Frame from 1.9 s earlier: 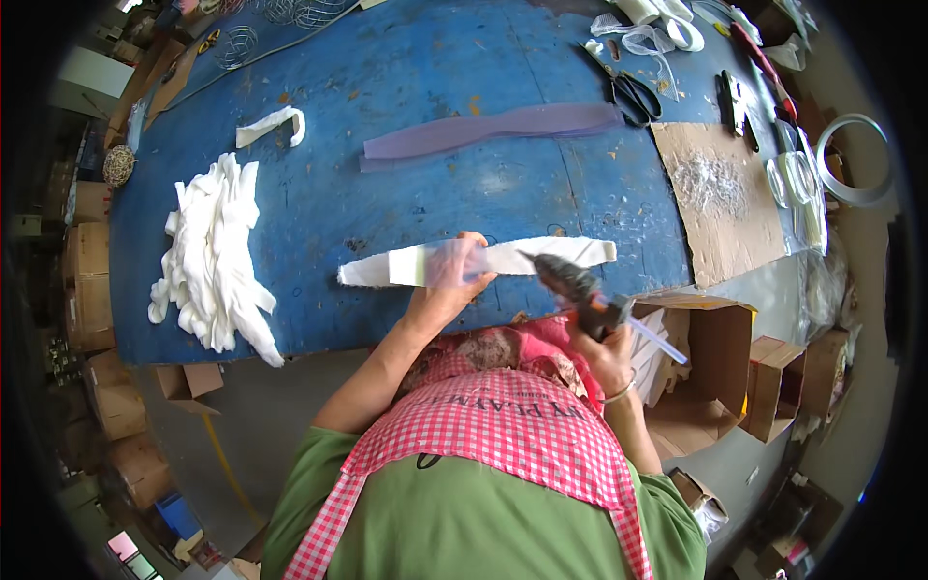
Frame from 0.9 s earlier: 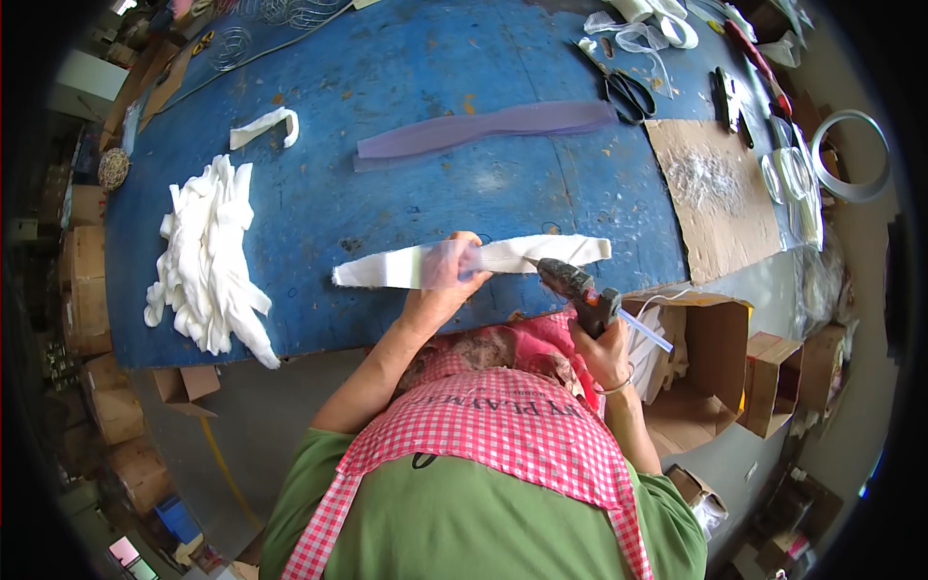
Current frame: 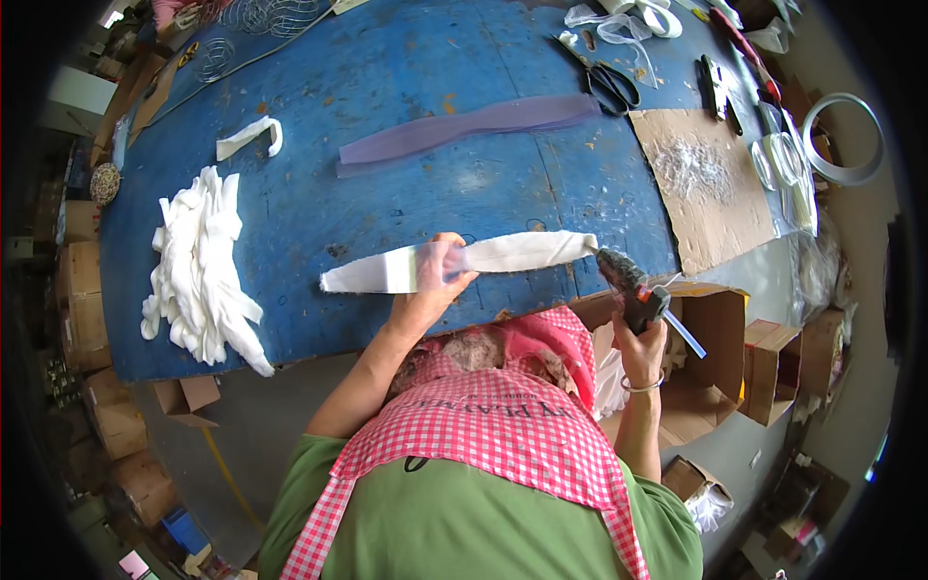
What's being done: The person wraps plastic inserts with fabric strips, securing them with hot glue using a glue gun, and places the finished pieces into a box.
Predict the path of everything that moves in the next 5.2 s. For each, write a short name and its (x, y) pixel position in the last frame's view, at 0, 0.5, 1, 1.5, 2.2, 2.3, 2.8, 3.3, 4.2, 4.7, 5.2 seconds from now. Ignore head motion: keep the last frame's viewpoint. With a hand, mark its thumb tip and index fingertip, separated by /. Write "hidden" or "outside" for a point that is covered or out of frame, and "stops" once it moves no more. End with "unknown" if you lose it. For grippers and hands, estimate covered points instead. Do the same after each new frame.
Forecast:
hot glue gun: (629, 283) (715, 226) (713, 208) stops
white fabric strip: (464, 258) (464, 257) (461, 258) (459, 260) (460, 261) (460, 261) (460, 263) (460, 263) (450, 263) (448, 264) (530, 279)
translucent plastic insert: (447, 262) (451, 260) (464, 256) (462, 260) (462, 261) (463, 261) (463, 263) (463, 263) (450, 263) (448, 264) (530, 279)
left hand: (475, 274)/(462, 244) (478, 273)/(469, 244) (477, 274)/(466, 244) (473, 276)/(465, 249) (471, 276)/(462, 250) (471, 276)/(462, 250) (471, 275)/(462, 250) (470, 275)/(461, 251) (436, 291)/(435, 265) (430, 292)/(434, 267) (511, 312)/(522, 282)
right hand: (616, 315)/(619, 309) (706, 242)/(696, 240) (663, 229)/(660, 223) (583, 250)/(579, 252) (577, 248)/(582, 257) (577, 249)/(582, 256) (581, 246)/(590, 254) (583, 246)/(595, 250) (494, 287)/(489, 255) (569, 254)/(572, 229) (613, 306)/(605, 309)

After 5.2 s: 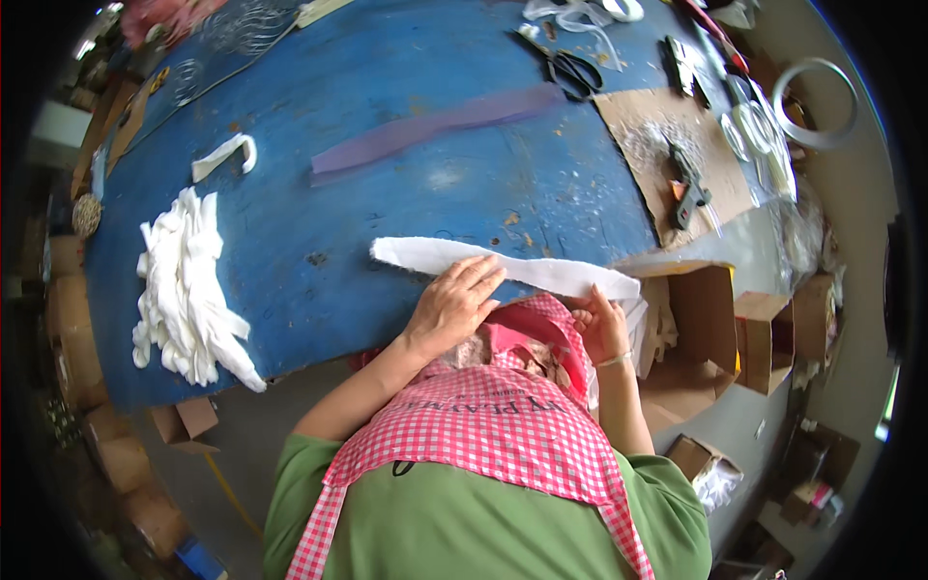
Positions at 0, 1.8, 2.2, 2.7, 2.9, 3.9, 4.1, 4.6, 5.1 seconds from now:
white fabric strip: hidden (199, 317) (236, 316) (353, 250) (367, 251) (458, 234) stops
translucent plastic insert: hidden hidden hidden hidden hidden (426, 123) (432, 121) (409, 120) (426, 154)
left hand: (491, 303)/(499, 272) (203, 316)/(188, 311) (236, 284)/(236, 288) (363, 230)/(385, 226) (324, 239)/(341, 231) (324, 173)/(308, 169) (323, 166)/(317, 163) (306, 142)/(311, 149) (332, 188)/(352, 186)
right hand: (595, 286)/(586, 291) (578, 231)/(577, 214) (518, 242)/(511, 233) (425, 281)/(421, 255) (468, 248)/(464, 245) (509, 227)/(506, 214) (502, 231)/(499, 222) (500, 231)/(496, 221) (468, 193)/(457, 179)

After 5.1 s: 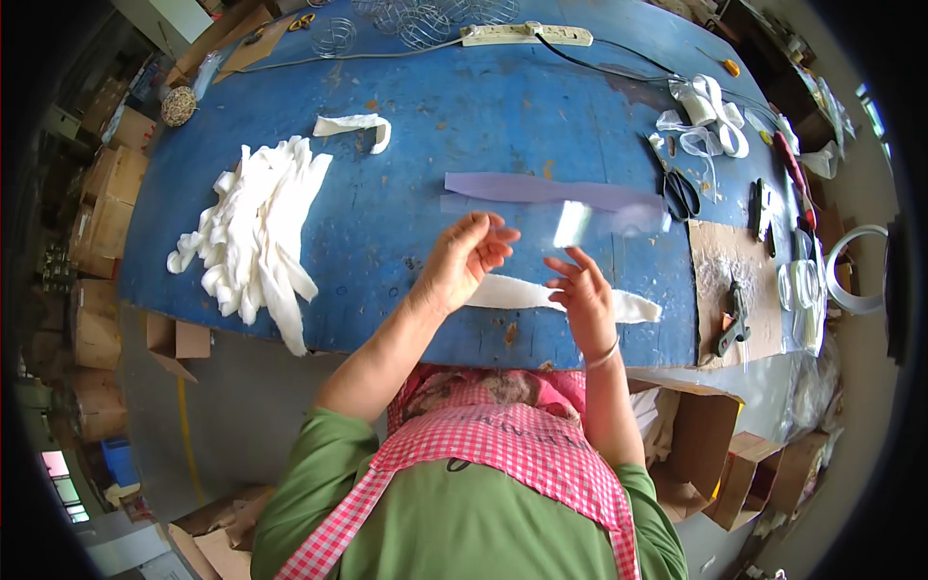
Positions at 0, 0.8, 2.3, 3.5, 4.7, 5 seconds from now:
white fabric strip: (551, 297) (544, 294) (544, 293) (534, 293) stops
translucent plastic insert: (566, 225) (543, 294) (543, 293) (533, 293) stops
left hand: (478, 213)/(493, 220) (417, 279)/(420, 279) (418, 272)/(425, 286) (415, 283)/(414, 287) (516, 303)/(519, 281) (515, 303)/(519, 281)
right hand: (579, 269)/(571, 252) (550, 298)/(541, 302) (542, 298)/(532, 301) (607, 295)/(602, 302) (636, 299)/(632, 302) (640, 301)/(642, 302)

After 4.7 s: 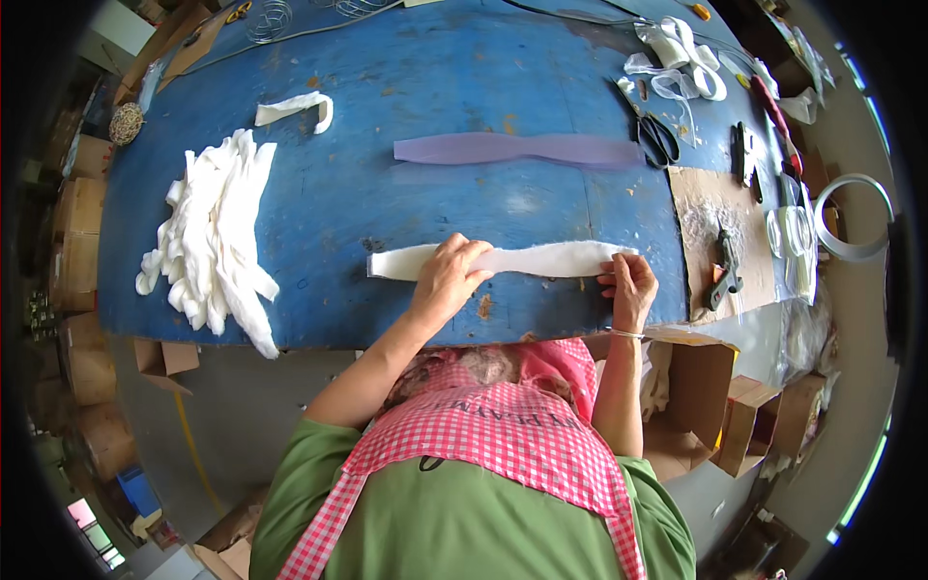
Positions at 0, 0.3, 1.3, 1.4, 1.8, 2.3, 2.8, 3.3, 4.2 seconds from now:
hot glue gun: (725, 268) (725, 268) (725, 268) (725, 268) (725, 268) (725, 268) (726, 268) (742, 257) (538, 297)
translucent plastic insert: (503, 260) (502, 259) (500, 259) (502, 259) (504, 259) (475, 260) stops
right hand: (618, 255)/(614, 259) (622, 257)/(624, 258) (624, 263)/(641, 254) (626, 263)/(641, 255) (618, 263)/(582, 258) (486, 309)/(481, 271) (703, 293)/(723, 297) (735, 279)/(727, 276) (536, 331)/(542, 319)

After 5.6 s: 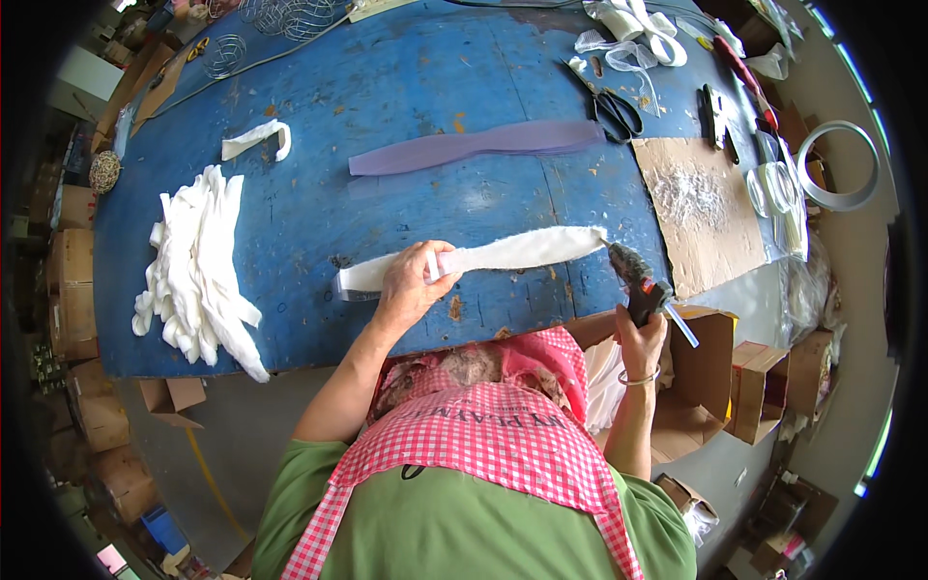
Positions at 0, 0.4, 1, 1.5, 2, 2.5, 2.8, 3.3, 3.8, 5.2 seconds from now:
hot glue gun: (635, 278) (705, 239) (712, 242) stops
translucent plastic insert: (439, 264) (437, 264) (452, 239) (469, 258) (470, 259) stops
right hand: (620, 307)/(623, 316) (698, 250)/(685, 250) (579, 265)/(595, 222) (553, 241)/(550, 239) (556, 246)/(558, 254) (586, 243)/(589, 251) (598, 242)/(597, 251) (598, 242)/(597, 250) (600, 243)/(597, 251) (604, 241)/(603, 245)

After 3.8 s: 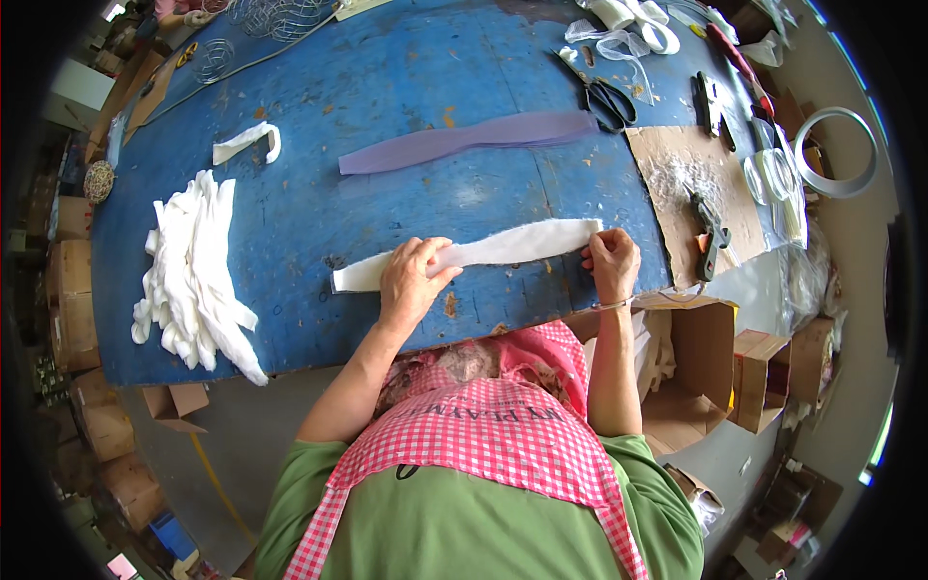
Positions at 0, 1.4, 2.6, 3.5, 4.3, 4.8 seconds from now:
white fabric strip: (467, 254) (471, 253) (469, 251) (467, 253) (479, 247) (485, 246)
translucent plastic insert: (467, 254) (471, 253) (469, 251) (467, 253) (479, 247) (485, 246)
right hand: (596, 235)/(593, 243) (601, 232)/(600, 237) (599, 235)/(597, 241) (600, 235)/(603, 234) (474, 284)/(471, 245) (626, 233)/(634, 216)

